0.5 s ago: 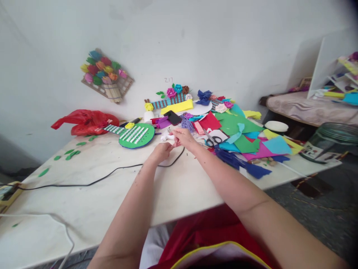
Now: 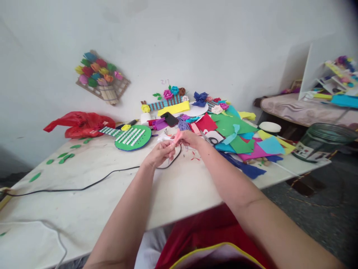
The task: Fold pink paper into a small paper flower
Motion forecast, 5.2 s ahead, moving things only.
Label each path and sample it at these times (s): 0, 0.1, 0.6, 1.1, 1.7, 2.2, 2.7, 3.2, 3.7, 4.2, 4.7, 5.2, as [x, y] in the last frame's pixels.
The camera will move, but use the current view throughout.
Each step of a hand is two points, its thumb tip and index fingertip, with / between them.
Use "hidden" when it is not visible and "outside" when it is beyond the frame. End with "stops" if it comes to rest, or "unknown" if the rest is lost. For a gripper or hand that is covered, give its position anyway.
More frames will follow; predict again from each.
pleated pink paper: [176, 139] [162, 132] [164, 136] [166, 136] [177, 137] [183, 139] [172, 139] [164, 142] [161, 144] stops
left hand: [175, 146]/[177, 148] [165, 138]/[166, 139] [166, 138]/[168, 140] [167, 140]/[168, 140] [178, 141]/[179, 143] [183, 143]/[187, 144] [174, 139]/[178, 139] [164, 141]/[166, 140] [162, 141]/[163, 148] [162, 141]/[163, 146] [161, 140]/[162, 139] [161, 141]/[163, 141]

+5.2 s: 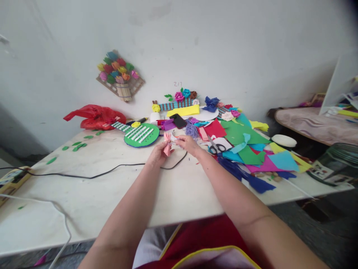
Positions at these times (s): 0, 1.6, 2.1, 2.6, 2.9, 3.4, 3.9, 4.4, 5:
pleated pink paper: [167, 144] [177, 148] [192, 141] [179, 143] [173, 145] [174, 146] [176, 149] stops
left hand: [168, 141]/[170, 141] [181, 146]/[179, 151] [189, 144]/[192, 143] [175, 140]/[178, 146] [175, 139]/[175, 144] [176, 141]/[177, 144] [178, 145]/[178, 149] [176, 142]/[176, 147] [175, 140]/[175, 144]
right hand: [175, 141]/[178, 145] [180, 134]/[182, 139] unknown

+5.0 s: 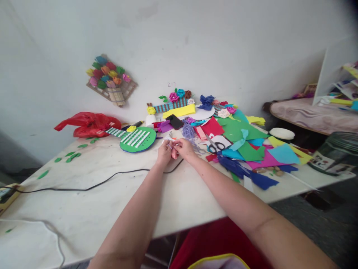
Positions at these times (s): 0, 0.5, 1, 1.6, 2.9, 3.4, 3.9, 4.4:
pleated pink paper: [174, 152] [175, 154] [176, 153] [175, 154] [174, 155] [174, 158] stops
right hand: [173, 147]/[172, 144] [175, 146]/[176, 150] [176, 146]/[176, 149] [175, 145]/[175, 146] [173, 146]/[175, 149] [173, 149]/[173, 151] [174, 150]/[172, 153] [172, 153]/[171, 157]

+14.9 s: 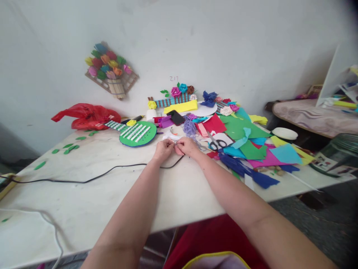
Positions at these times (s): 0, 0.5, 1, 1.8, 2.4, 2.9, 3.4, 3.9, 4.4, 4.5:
pleated pink paper: [178, 149] [178, 149] [178, 149] [178, 149] [178, 149] [175, 148] [177, 146] [176, 146] [173, 143] [173, 144]

